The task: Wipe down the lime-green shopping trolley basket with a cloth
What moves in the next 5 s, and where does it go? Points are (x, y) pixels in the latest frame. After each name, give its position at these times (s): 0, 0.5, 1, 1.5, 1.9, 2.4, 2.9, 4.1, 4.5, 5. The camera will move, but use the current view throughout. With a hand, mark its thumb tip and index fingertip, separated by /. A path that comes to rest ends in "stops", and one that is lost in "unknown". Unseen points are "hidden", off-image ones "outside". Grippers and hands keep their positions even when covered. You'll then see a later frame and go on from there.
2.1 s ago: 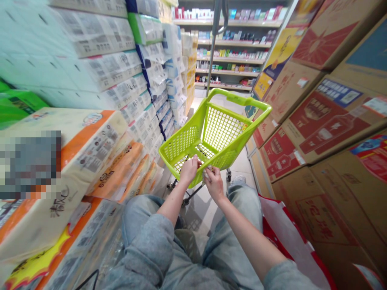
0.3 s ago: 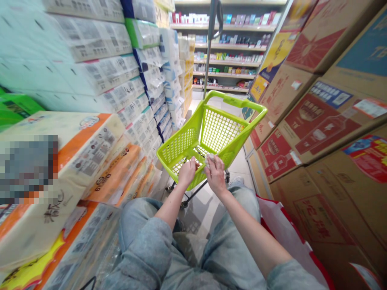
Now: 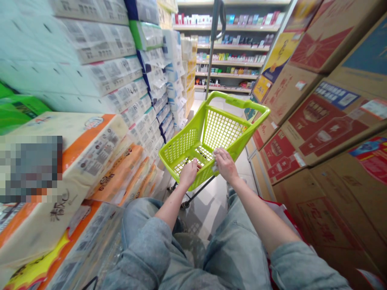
lime-green shopping trolley: (209, 143) (207, 142) (207, 142) (206, 141) (203, 140) (202, 139) stops
greyish wiping cloth: (215, 160) (218, 151) (207, 169) (209, 166) (209, 164) (211, 165) (223, 151) (219, 170) (217, 179) (222, 177)
left hand: (195, 158)/(201, 170) (196, 157)/(202, 165) (187, 157)/(192, 157) (185, 163)/(184, 167) (186, 166)/(183, 171) (193, 163)/(190, 168) (205, 165)/(201, 171) (200, 168)/(198, 171) (203, 168)/(200, 171) (204, 168)/(201, 172)
right hand: (217, 159)/(211, 153) (217, 152)/(213, 150) (207, 161)/(203, 162) (208, 155)/(208, 161) (210, 153)/(207, 148) (208, 168)/(207, 161) (224, 150)/(219, 154) (221, 165)/(217, 166) (222, 169)/(224, 167) (229, 166)/(229, 168)

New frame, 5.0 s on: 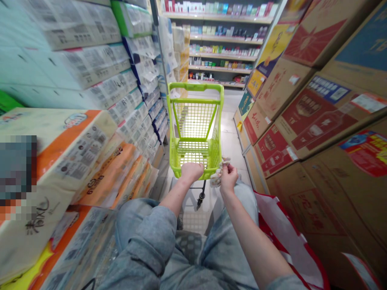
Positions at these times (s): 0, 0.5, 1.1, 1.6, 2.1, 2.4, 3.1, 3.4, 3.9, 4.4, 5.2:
greyish wiping cloth: (219, 174) (214, 181) (214, 187) (214, 185) (215, 182) (218, 180) (221, 175) (220, 178) (215, 186) (203, 188) (226, 182)
left hand: (201, 166)/(197, 170) (205, 167)/(200, 172) (205, 166)/(200, 172) (205, 167)/(201, 170) (206, 166)/(202, 171) (207, 167)/(203, 170) (202, 168)/(194, 174) (207, 169)/(200, 175) (214, 166)/(208, 173) (210, 164)/(202, 170) (210, 164)/(200, 171)
right hand: (226, 163)/(226, 165) (222, 176)/(221, 176) (218, 178)/(217, 178) (219, 177)/(217, 176) (224, 172)/(224, 172) (223, 170)/(225, 172) (227, 168)/(226, 167) (226, 171)/(225, 170) (221, 174)/(221, 175) (206, 178)/(205, 177) (232, 173)/(232, 170)

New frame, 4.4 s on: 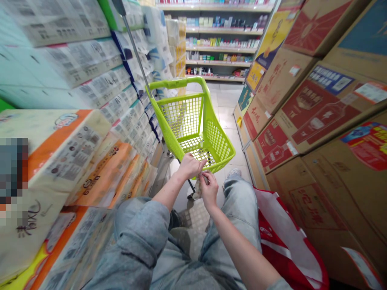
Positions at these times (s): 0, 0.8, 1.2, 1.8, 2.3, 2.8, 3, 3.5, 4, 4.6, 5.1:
greyish wiping cloth: (200, 185) (223, 179) (217, 180) (214, 183) (214, 183) (211, 183) (213, 182) (213, 187) (212, 183) (211, 185) (210, 185)
right hand: (203, 175)/(201, 174) (230, 169)/(230, 167) (220, 171)/(217, 168) (219, 173)/(217, 170) (218, 174)/(216, 172) (216, 175)/(215, 173) (218, 173)/(217, 170) (217, 179)/(216, 177) (213, 176)/(212, 174) stops

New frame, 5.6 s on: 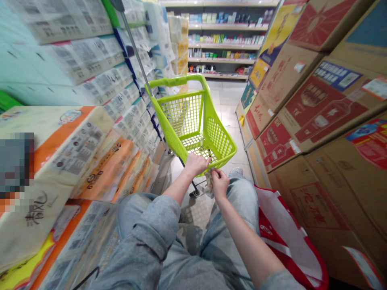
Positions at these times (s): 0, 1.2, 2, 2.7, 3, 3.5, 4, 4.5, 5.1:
greyish wiping cloth: (209, 181) (208, 185) (206, 182) (226, 163) (220, 161) (229, 157) (215, 158) (225, 172) (239, 169)
left hand: (211, 159)/(202, 163) (211, 159)/(201, 163) (211, 158)/(201, 163) (210, 159)/(201, 164) (210, 158)/(201, 163) (209, 158)/(202, 164) (209, 157)/(203, 164) (207, 156)/(202, 160) (201, 157)/(195, 153)
right hand: (214, 171)/(212, 170) (210, 176)/(211, 176) (210, 171)/(210, 171) (237, 155)/(235, 153) (221, 155)/(218, 159) (226, 152)/(226, 157) (217, 153)/(215, 160) (225, 153)/(224, 165) (236, 150)/(236, 161)

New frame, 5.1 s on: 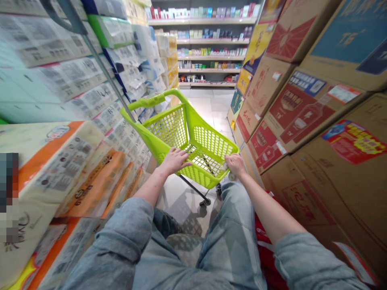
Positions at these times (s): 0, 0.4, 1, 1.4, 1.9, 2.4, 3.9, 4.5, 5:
lime-green shopping trolley: (183, 142) (181, 142) (176, 143) (170, 145) (170, 144) (169, 144) stops
greyish wiping cloth: (230, 173) (217, 174) (221, 161) (216, 159) (214, 164) (216, 161) (219, 161) (214, 158) (228, 161)
left hand: (192, 164)/(187, 160) (192, 164)/(187, 160) (199, 161)/(193, 159) (198, 162)/(192, 161) (185, 160)/(180, 159) (181, 157)/(177, 157) (185, 155)/(179, 157) (188, 157)/(181, 158) (188, 156)/(181, 157)
right hand: (226, 155)/(228, 166) (220, 166)/(215, 173) (220, 154)/(219, 165) (216, 156)/(213, 160) (217, 167)/(211, 160) (216, 160)/(216, 160) (223, 160)/(220, 154) (220, 161)/(216, 156) (229, 159)/(230, 159)

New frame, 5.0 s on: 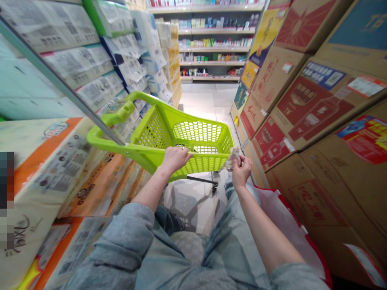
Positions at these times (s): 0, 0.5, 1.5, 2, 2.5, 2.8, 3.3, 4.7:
greyish wiping cloth: (233, 159) (217, 173) (220, 166) (218, 169) (216, 172) (213, 168) (211, 165) (211, 172)
left hand: (192, 154)/(185, 155) (193, 156)/(185, 154) (196, 157)/(191, 154) (201, 159)/(192, 155) (201, 158)/(192, 154) (200, 158)/(192, 155) (184, 156)/(180, 153) (189, 157)/(190, 156)
right hand: (235, 157)/(236, 157) (222, 166)/(221, 166) (231, 161)/(231, 160) unknown

